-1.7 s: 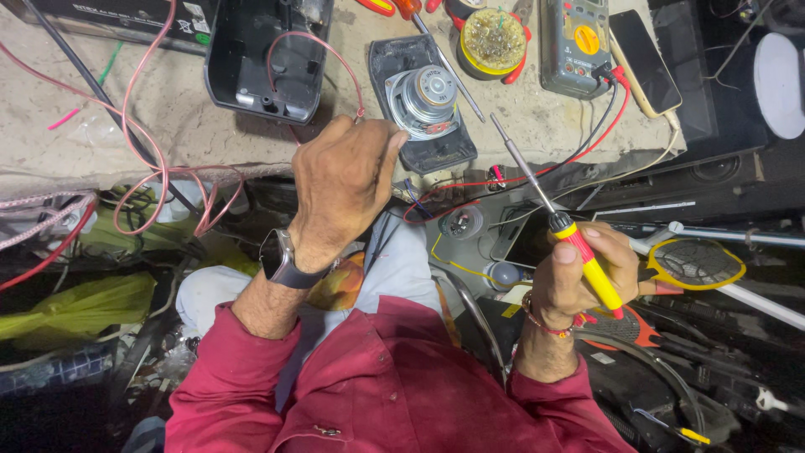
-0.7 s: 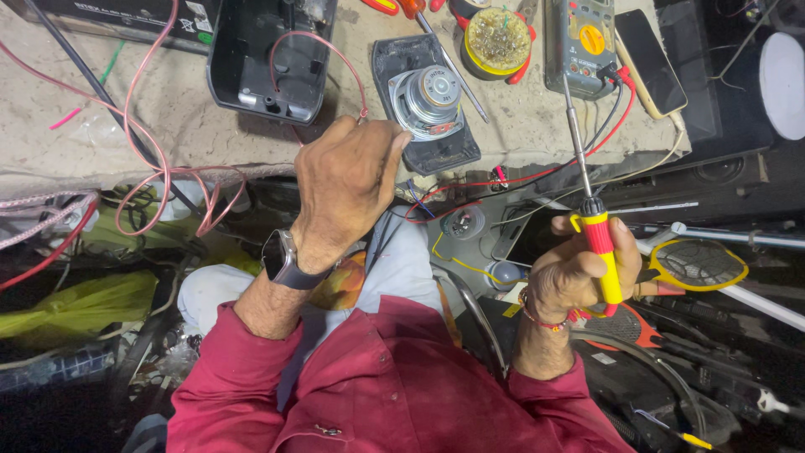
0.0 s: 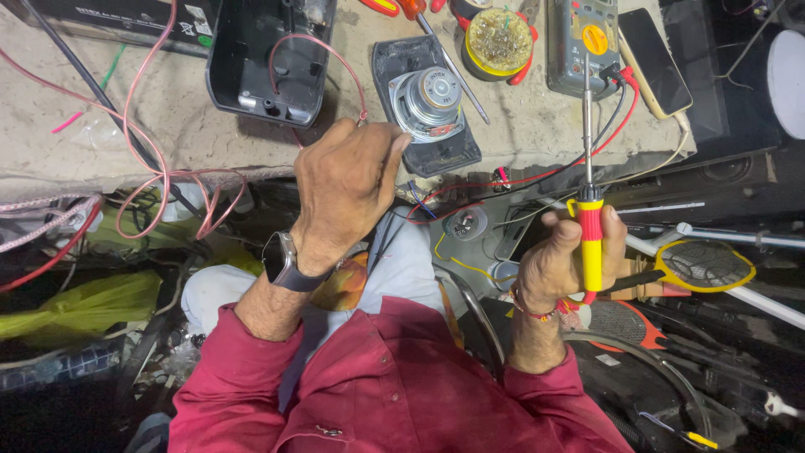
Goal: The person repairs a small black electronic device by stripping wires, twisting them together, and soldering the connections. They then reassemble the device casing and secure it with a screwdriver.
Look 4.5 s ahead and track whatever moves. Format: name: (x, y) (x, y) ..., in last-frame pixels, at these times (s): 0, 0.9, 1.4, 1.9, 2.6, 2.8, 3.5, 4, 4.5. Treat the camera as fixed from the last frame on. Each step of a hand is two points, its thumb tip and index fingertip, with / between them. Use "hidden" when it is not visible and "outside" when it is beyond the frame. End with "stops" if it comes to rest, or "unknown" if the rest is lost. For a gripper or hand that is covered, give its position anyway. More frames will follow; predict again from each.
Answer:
yellow and red soldering iron: (590, 209) (549, 146) (548, 140) (537, 144) (520, 142) (516, 140) (512, 80) (485, 52) (480, 62)
black front panel with speaker driver: (426, 103) (426, 103) (426, 103) (434, 104) (435, 109) (433, 104) (430, 101) (427, 98) (429, 87)
thin pink speaker wire: (332, 49) (331, 50) (330, 47) (346, 14) (349, 18) (334, 19) outside outside (359, 16)
left hand: (404, 141)/(396, 139) (404, 140)/(396, 138) (398, 150)/(394, 137) (426, 142)/(438, 124) (410, 143)/(425, 131) (412, 150)/(417, 132) (413, 133)/(414, 116) (407, 133)/(417, 102) (427, 140)/(426, 129)
right hand: (572, 230)/(611, 215) (462, 179)/(553, 147) (458, 173)/(550, 143) (450, 175)/(543, 149) (433, 176)/(525, 148) (429, 179)/(524, 150) (410, 157)/(515, 83) (403, 164)/(492, 51) (394, 171)/(489, 60)

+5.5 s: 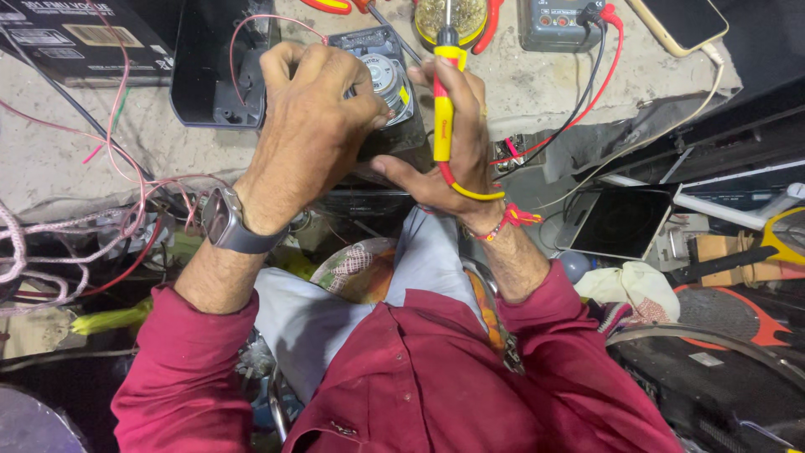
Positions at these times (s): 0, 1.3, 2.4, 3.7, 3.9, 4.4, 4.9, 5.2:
yellow and red soldering iron: (447, 60) (545, 196) (491, 205) (493, 191) (522, 190) (586, 222) (691, 254) (669, 198)
thin pink speaker wire: (270, 16) (278, 17) (278, 18) (269, 14) (265, 15) (268, 15) (306, 36) (305, 34)
left hand: (370, 126)/(373, 122) (365, 123)/(377, 114) (360, 121)/(377, 117) (362, 113)/(378, 108) (365, 113)/(377, 107) (362, 115)/(377, 108) (356, 135)/(364, 125) (368, 127)/(366, 119)
right hand: (376, 159)/(447, 65) (520, 234)/(546, 204) (498, 217)/(502, 197) (506, 199)/(509, 182) (544, 207)/(540, 184) (619, 245)/(610, 219) (728, 275)/(713, 263) (699, 208)/(687, 202)

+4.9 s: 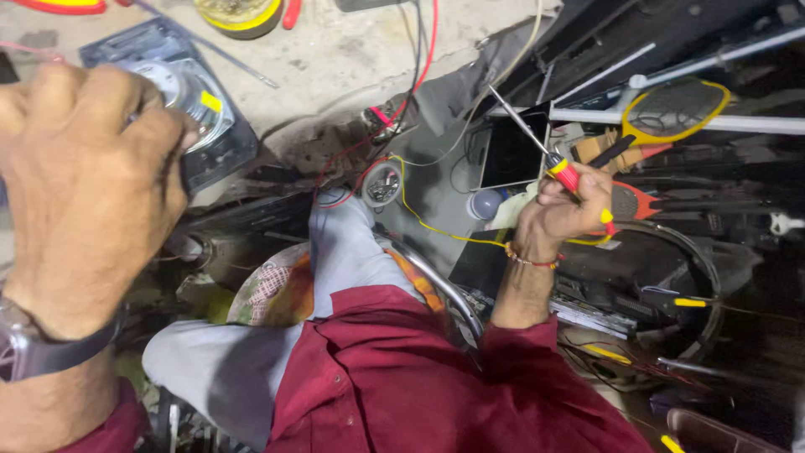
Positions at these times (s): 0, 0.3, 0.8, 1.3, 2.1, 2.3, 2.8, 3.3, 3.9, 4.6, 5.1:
yellow and red soldering iron: (562, 171) (531, 124) (488, 88) (465, 82) stops
black front panel with speaker driver: (182, 107) (177, 97) (178, 95) (164, 92) (160, 88) (153, 97) (135, 94) (153, 101) (174, 110) (177, 90) (130, 120)
thin pink speaker wire: (19, 48) (17, 46) outside outside outside outside outside outside outside outside outside
left hand: (169, 157)/(174, 143) (181, 143)/(172, 135) (173, 143)/(173, 131) (171, 132)/(174, 125) (184, 126)/(178, 123) (185, 117)/(179, 113) (179, 110)/(170, 106) (178, 116)/(172, 117) (176, 111)/(167, 109) (56, 81)/(18, 32) (225, 221)/(195, 188)
right hand: (595, 179)/(581, 172) (559, 125)/(548, 122) (440, 95)/(450, 101) outside (298, 106)/(303, 81) (296, 103)/(299, 80) (298, 108)/(304, 79) (305, 157)/(310, 133) (271, 159)/(282, 120) (268, 118)/(275, 100) (258, 152)/(282, 103)

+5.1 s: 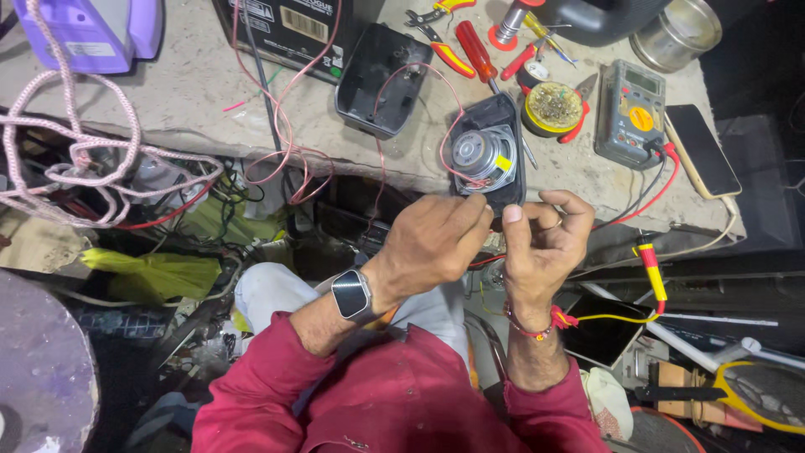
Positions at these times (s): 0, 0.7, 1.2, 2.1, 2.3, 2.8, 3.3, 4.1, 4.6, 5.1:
black front panel with speaker driver: (485, 154) (516, 168) (535, 43) (443, 62) (438, 91) (422, 90) (463, 110) (468, 102) (458, 113) (460, 148)
black plastic speaker casing: (384, 79) (384, 79) (384, 79) (398, 138) (399, 141) (408, 160) (414, 160) (433, 160) (438, 165) (422, 184)
thin pink speaker wire: (443, 78) (443, 78) (443, 78) (422, 131) (418, 157) (427, 180) (442, 194) (292, 156) stops
left hand: (473, 235)/(484, 207) (457, 250)/(456, 224) (392, 223)/(389, 217) (383, 199)/(379, 185) (399, 217)/(404, 208) (391, 192)/(423, 189) (425, 220)/(426, 195) (432, 184)/(384, 92) (434, 164)/(407, 121) (432, 225)/(409, 131)
right hand: (513, 210)/(550, 194) (518, 198)/(493, 145) (595, 38)/(519, 8) (432, 80)/(451, 20) (401, 116)/(450, 29) (388, 129)/(439, 44) (415, 135)/(505, 60) (437, 136)/(501, 45) (431, 152)/(481, 83) (453, 199)/(490, 111)

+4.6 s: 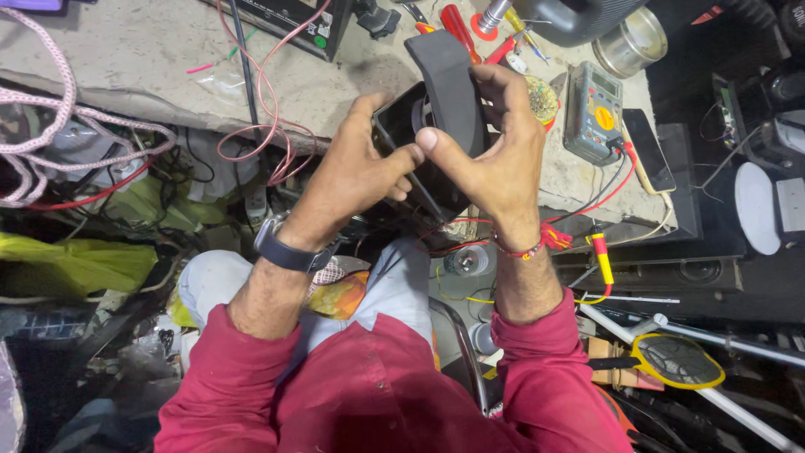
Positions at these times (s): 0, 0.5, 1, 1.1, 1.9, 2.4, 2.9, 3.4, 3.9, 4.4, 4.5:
black front panel with speaker driver: (450, 98) (457, 133) (427, 176) (424, 178) (402, 202) (398, 215) (397, 221) stops
black plastic speaker casing: (421, 151) (411, 169) (382, 185) (380, 188) (362, 207) (358, 215) (354, 219) (354, 226) (357, 232) stops
left hand: (422, 149)/(391, 103) (428, 210)/(399, 113) (402, 242)/(387, 125) (404, 244)/(385, 128) (399, 251)/(383, 141) (390, 261)/(385, 155) (388, 273)/(379, 161) (391, 276)/(381, 165) (397, 273)/(383, 174) (402, 271)/(387, 177) (401, 271)/(388, 180)
right hand: (424, 136)/(476, 69) (453, 184)/(489, 98) (407, 248)/(457, 148) (403, 251)/(451, 148) (389, 272)/(430, 163) (385, 285)/(425, 184) (381, 283)/(419, 192) (385, 285)/(416, 190) (384, 294)/(416, 194) (382, 290)/(412, 193) (381, 292)/(410, 193)

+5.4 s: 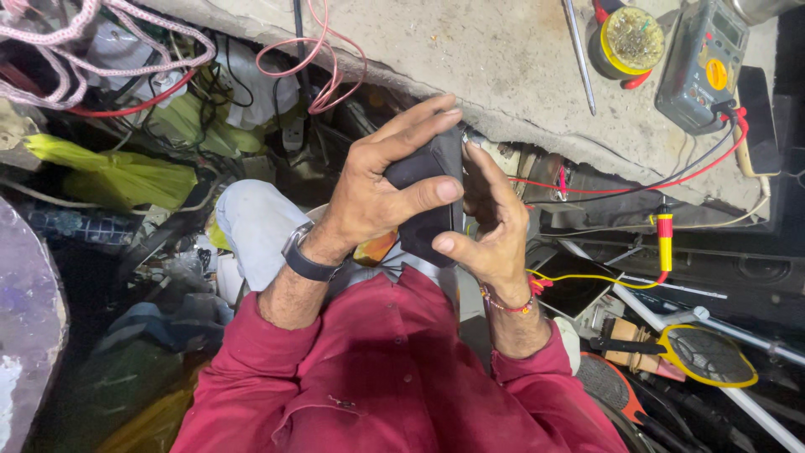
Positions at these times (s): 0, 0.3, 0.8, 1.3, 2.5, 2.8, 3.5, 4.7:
black front panel with speaker driver: (453, 164) (451, 164) (450, 163) (455, 178) (347, 216) (354, 213) (372, 206) hidden
black plastic speaker casing: (421, 191) (423, 187) (418, 182) (419, 171) (401, 211) (376, 194) (414, 193) outside
thin pink speaker wire: (321, 48) (321, 48) (321, 48) (321, 48) (321, 48) (419, 260) (435, 266) (435, 266)
round yellow flux tin: (628, 43) (628, 43) (628, 43) (628, 43) (628, 43) (628, 43) (628, 43) outside
left hand: (453, 196)/(453, 120) (453, 199)/(452, 119) (454, 208)/(448, 119) (455, 148)/(437, 102) (412, 235)/(388, 161) (404, 239)/(394, 163) (430, 244)/(399, 138) (502, 18)/outside
right hand: (434, 241)/(473, 147) (439, 233)/(470, 153) (431, 235)/(465, 153) (414, 237)/(468, 146) (433, 254)/(424, 198) (414, 238)/(402, 198) (500, 219)/(481, 204) (684, 5)/outside

